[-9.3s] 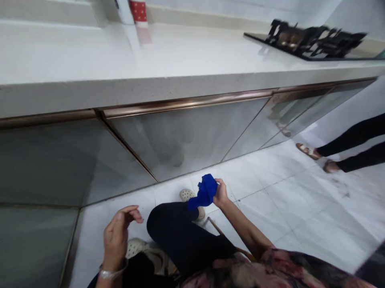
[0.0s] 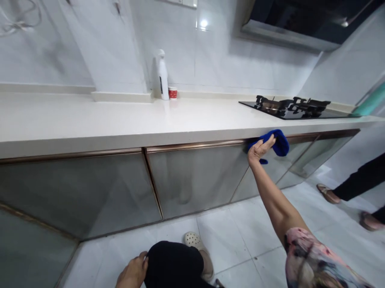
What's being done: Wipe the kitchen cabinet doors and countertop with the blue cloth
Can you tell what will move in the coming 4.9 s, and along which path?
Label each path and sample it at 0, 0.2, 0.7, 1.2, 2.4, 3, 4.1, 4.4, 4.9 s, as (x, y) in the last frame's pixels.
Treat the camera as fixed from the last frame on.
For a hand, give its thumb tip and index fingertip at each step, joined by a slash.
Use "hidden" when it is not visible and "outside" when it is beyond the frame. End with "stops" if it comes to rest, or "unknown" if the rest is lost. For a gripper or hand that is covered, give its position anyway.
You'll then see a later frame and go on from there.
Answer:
blue cloth: (275, 142) (262, 144) (220, 148) (178, 153) hidden (6, 180) (149, 163) (140, 162) (90, 167)
left hand: (143, 259)/(147, 254) (146, 261)/(149, 254) (157, 240)/(161, 231) (157, 244)/(162, 238) (154, 252)/(159, 244) (155, 252)/(161, 245) (137, 272)/(140, 261) (150, 261)/(153, 251) (148, 264)/(151, 253)
right hand: (263, 142)/(274, 136) (249, 142)/(261, 136) (203, 147)/(221, 138) (160, 159)/(175, 143) unknown

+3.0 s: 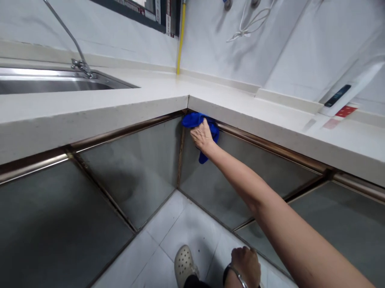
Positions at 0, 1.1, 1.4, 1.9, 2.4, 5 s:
blue cloth: (199, 126) (309, 176) (294, 168) (247, 145) (278, 157) outside
left hand: (257, 266)/(256, 260) (236, 264)/(232, 251) (253, 270)/(248, 258) (248, 270)/(244, 256) (229, 254)/(225, 244) unknown
right hand: (193, 132)/(190, 133) (306, 186)/(298, 180) (288, 175)/(280, 174) (242, 155)/(239, 156) (284, 171)/(279, 169) outside

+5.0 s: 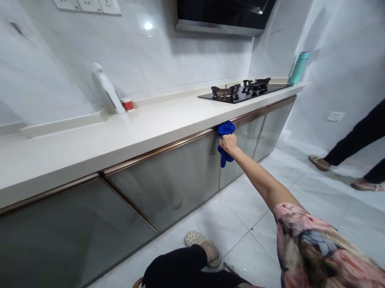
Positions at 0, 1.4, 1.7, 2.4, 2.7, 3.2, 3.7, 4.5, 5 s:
blue cloth: (226, 134) (223, 139) (216, 145) (143, 177) (121, 188) (158, 213) (140, 219) (86, 203) (39, 257)
right hand: (221, 138)/(221, 137) (217, 141)/(220, 135) (212, 142)/(216, 133) (135, 190)/(135, 182) (115, 202)/(116, 195) (159, 217)/(152, 217) (137, 224)/(133, 218) (85, 223)/(83, 213) (44, 274)/(33, 272)

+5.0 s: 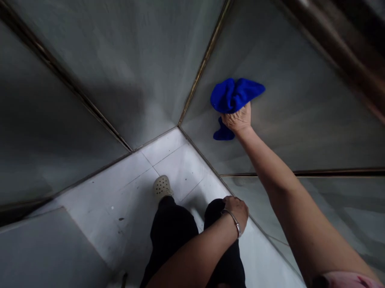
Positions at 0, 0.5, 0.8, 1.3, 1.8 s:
blue cloth: (233, 97) (214, 140) (238, 143) (306, 153) (239, 144)
left hand: (240, 210)/(242, 209) (238, 195)/(242, 198) (240, 191)/(242, 193) (243, 200)/(247, 204) (237, 189)/(241, 192)
right hand: (221, 109)/(219, 98) (213, 146)/(206, 138) unknown

